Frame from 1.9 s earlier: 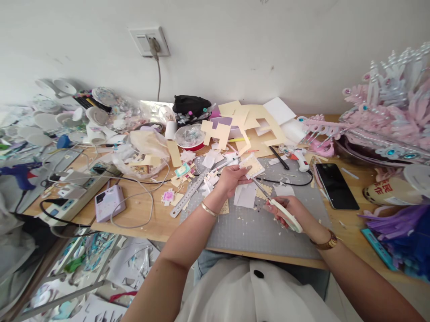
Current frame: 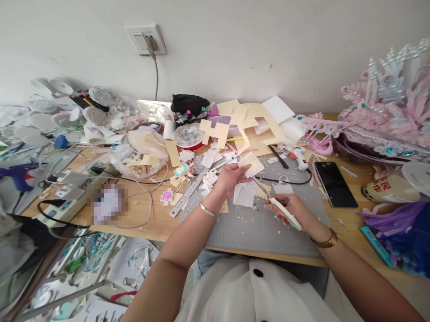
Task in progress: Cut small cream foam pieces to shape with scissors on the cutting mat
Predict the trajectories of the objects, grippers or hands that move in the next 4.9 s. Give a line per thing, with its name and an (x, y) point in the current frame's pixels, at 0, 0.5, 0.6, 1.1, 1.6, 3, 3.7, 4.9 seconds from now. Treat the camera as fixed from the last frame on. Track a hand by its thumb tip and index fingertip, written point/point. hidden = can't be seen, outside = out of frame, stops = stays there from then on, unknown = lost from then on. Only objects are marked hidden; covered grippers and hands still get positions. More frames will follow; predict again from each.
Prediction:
white-handled scissors: (275, 202) (275, 202) (275, 202) (277, 203) (277, 201) (276, 202) (278, 201) (279, 217)
right hand: (264, 206)/(266, 207) (265, 205)/(267, 207) (266, 203)/(267, 208) (267, 205)/(267, 204) (267, 205)/(266, 204) (266, 206)/(266, 206) (270, 208)/(268, 201) (272, 226)/(268, 212)

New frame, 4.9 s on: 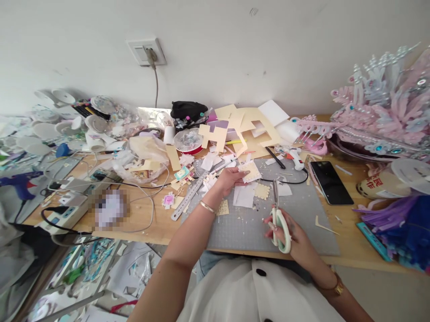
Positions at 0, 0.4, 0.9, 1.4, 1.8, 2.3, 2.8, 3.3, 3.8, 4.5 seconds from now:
white-handled scissors: (277, 216) (272, 217) (270, 217) (270, 217) (269, 216) (269, 217) (271, 215) (270, 186) stops
small cream foam piece: (250, 172) (249, 171) (253, 174) (254, 175) (254, 175) (253, 175) (248, 171) (239, 160) stops
left hand: (252, 172)/(247, 175) (250, 172)/(247, 174) (253, 174)/(249, 177) (255, 175)/(248, 179) (254, 176)/(248, 178) (254, 177)/(247, 178) (249, 170)/(246, 173) (239, 162)/(238, 163) stops
right hand: (271, 224)/(268, 211) (270, 226)/(261, 216) (265, 221)/(259, 212) (266, 223)/(259, 212) (265, 223)/(260, 213) (263, 224)/(260, 213) (267, 222)/(261, 214) (271, 190)/(265, 188) (269, 191)/(262, 187) (269, 190)/(261, 188)

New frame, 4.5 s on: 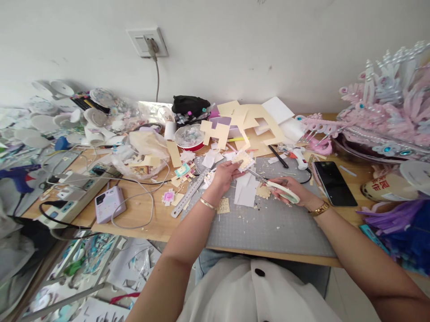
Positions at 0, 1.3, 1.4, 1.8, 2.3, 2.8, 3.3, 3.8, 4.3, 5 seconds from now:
white-handled scissors: (273, 184) (274, 185) (274, 185) (273, 186) (272, 186) (272, 187) (283, 183) (287, 175) (282, 179) (281, 177)
small cream foam piece: (244, 161) (243, 161) (243, 161) (245, 161) (245, 161) (244, 161) (243, 160) (259, 173) (265, 178) (265, 177)
left hand: (243, 162)/(240, 164) (242, 162)/(240, 163) (242, 162)/(240, 163) (244, 162)/(240, 166) (244, 162)/(239, 166) (242, 162)/(241, 162) (243, 161)/(242, 161) (258, 174)/(250, 179) (268, 185)/(261, 189) (268, 182)/(266, 182)
right hand: (272, 190)/(263, 187) (274, 191)/(266, 187) (273, 191)/(265, 188) (271, 190)/(265, 189) (269, 192)/(264, 190) (271, 198)/(266, 188) (277, 201)/(272, 175) (277, 179)/(281, 169) (269, 183)/(275, 173) (269, 181)/(276, 172)

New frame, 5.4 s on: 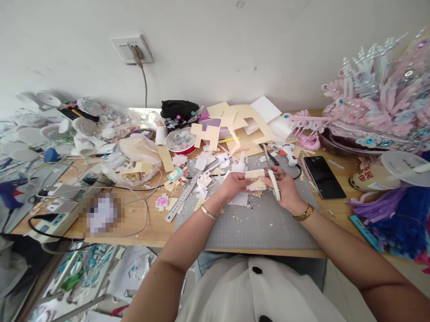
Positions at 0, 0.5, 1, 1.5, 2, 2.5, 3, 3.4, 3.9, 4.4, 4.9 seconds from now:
white-handled scissors: (271, 174) (271, 175) (281, 174) (266, 190) stops
small cream foam piece: (255, 174) (255, 175) (246, 169) (236, 161) stops
left hand: (258, 181)/(257, 180) (257, 180)/(257, 179) (247, 168)/(244, 172) (237, 160)/(236, 162) stops
right hand: (259, 179)/(266, 170) (259, 179)/(266, 170) (270, 177)/(271, 174) (257, 198)/(261, 199) (255, 195)/(259, 198) (254, 195)/(258, 198) (254, 195)/(257, 197) (253, 195)/(255, 195) stops

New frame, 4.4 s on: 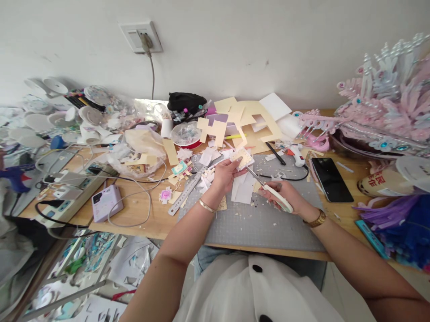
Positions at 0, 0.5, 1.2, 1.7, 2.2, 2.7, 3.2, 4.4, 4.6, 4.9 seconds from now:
white-handled scissors: (269, 189) (269, 189) (272, 188) (276, 190) (275, 185) (277, 182) (272, 187) stops
right hand: (258, 193)/(262, 195) (258, 194)/(259, 194) (262, 195)/(265, 193) (267, 201)/(270, 196) (269, 193)/(268, 185) (276, 179)/(272, 179) (289, 177)/(276, 173) (294, 170)/(293, 147) (294, 166)/(294, 144) (286, 170)/(290, 146)

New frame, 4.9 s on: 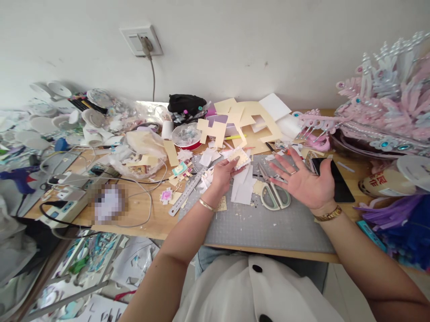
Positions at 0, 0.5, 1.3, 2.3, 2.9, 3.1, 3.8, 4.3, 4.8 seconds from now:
white-handled scissors: (271, 188) (271, 188) (274, 183) (266, 182) (283, 175) (285, 172) (279, 183) (274, 183) (273, 190)
right hand: (286, 171)/(289, 146) (274, 183)/(281, 176) (274, 187)/(286, 186) (275, 181)/(266, 182) (292, 168)/(277, 169) (289, 177)/(274, 169) (276, 186)/(270, 184) (278, 194)/(265, 180) (268, 194)/(269, 192)

